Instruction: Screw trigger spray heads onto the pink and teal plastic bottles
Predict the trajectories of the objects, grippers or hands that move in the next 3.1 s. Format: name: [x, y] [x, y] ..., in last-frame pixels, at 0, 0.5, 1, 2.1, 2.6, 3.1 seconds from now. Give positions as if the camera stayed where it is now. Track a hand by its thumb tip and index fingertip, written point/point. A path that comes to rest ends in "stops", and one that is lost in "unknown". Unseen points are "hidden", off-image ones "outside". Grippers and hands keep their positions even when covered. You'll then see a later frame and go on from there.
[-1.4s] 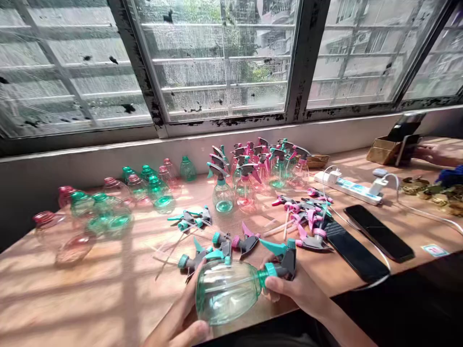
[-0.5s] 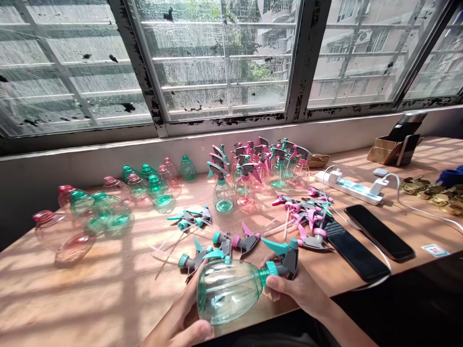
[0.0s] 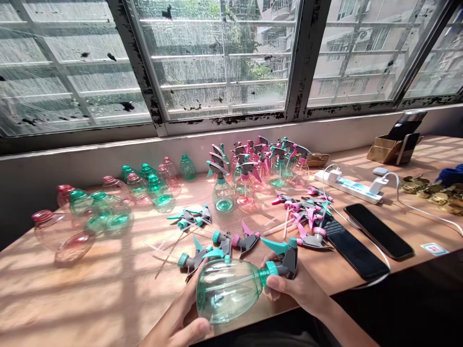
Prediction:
left hand: [201, 316]/[206, 267] [201, 313]/[207, 266] [209, 316]/[203, 255] [209, 318]/[202, 261] [210, 315]/[206, 259] [209, 311]/[203, 255]

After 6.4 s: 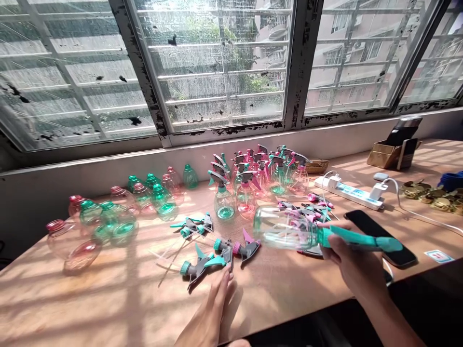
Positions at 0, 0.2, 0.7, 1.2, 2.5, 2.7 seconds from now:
green plastic bottle: [284, 228] [293, 192] [275, 197] [269, 196] [266, 199] [266, 199]
teal and grey trigger spray head: [356, 241] [334, 182] [290, 179] [269, 170] [265, 174] [265, 174]
left hand: [243, 338]/[229, 273] [237, 335]/[228, 272] [239, 335]/[243, 311] [239, 331]/[244, 308] [239, 333]/[243, 306] unknown
right hand: [317, 230]/[319, 236] [315, 184]/[326, 198] [279, 180]/[289, 190] [268, 179]/[270, 177] [291, 187]/[290, 183] [290, 206]/[289, 205]

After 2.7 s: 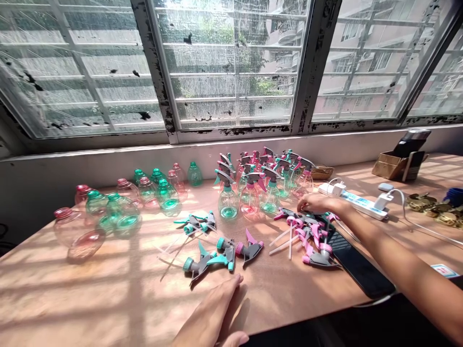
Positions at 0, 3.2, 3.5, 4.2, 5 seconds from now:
pink plastic bottle: [78, 234] hidden hidden [198, 285] [202, 288]
pink and grey trigger spray head: hidden hidden [299, 220] [278, 227] [288, 240]

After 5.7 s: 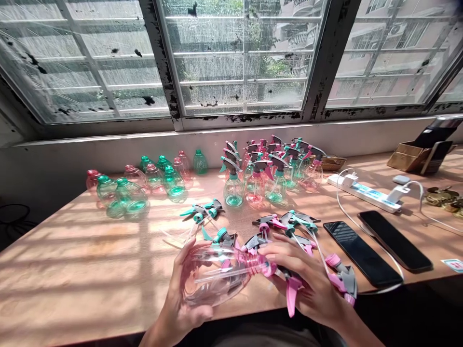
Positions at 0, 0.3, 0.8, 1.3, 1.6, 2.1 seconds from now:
pink plastic bottle: [216, 275] [216, 277] [218, 276] [220, 277] [225, 280] [222, 279]
left hand: [207, 312]/[193, 241] [205, 307]/[197, 242] [206, 297]/[204, 243] [214, 311]/[206, 244] [232, 318]/[210, 243] [223, 335]/[198, 237]
right hand: [271, 275]/[264, 262] [283, 315]/[259, 264] [264, 285]/[254, 266] [255, 292]/[263, 280] [260, 285]/[265, 277] [251, 287]/[260, 273]

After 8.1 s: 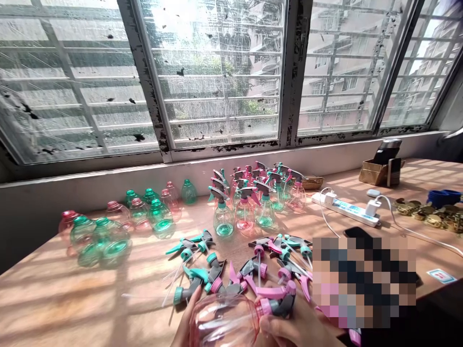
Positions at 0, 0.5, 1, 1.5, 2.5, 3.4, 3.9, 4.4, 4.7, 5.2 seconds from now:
left hand: [201, 287]/[212, 282] [213, 284]/[227, 292] [198, 295]/[207, 276] [206, 282]/[218, 278] [210, 281]/[222, 289] [192, 288]/[205, 288] [202, 295]/[206, 278] [207, 300]/[207, 274] [209, 302]/[194, 283] [202, 293]/[200, 275]
right hand: [257, 325]/[260, 318] [257, 326]/[270, 329] [257, 323]/[274, 335] [257, 326]/[264, 323] [257, 330]/[263, 335] [258, 329]/[267, 331] [258, 326]/[265, 327] [259, 339]/[265, 318] [266, 342]/[265, 316] [257, 338]/[264, 314]

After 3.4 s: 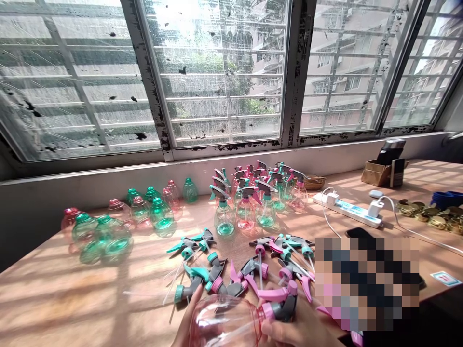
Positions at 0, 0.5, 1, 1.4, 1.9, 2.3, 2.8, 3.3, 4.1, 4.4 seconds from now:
left hand: [193, 287]/[205, 287] [203, 294]/[206, 276] [208, 298]/[207, 272] [210, 300]/[194, 281] [203, 291]/[200, 273] unknown
right hand: [259, 328]/[268, 330] [259, 326]/[266, 326] [260, 338]/[265, 317] [266, 342]/[266, 316] [258, 338]/[264, 314] [260, 337]/[261, 313] [258, 334]/[263, 318] [257, 333]/[266, 318] [260, 342]/[264, 315] [257, 331]/[257, 308]

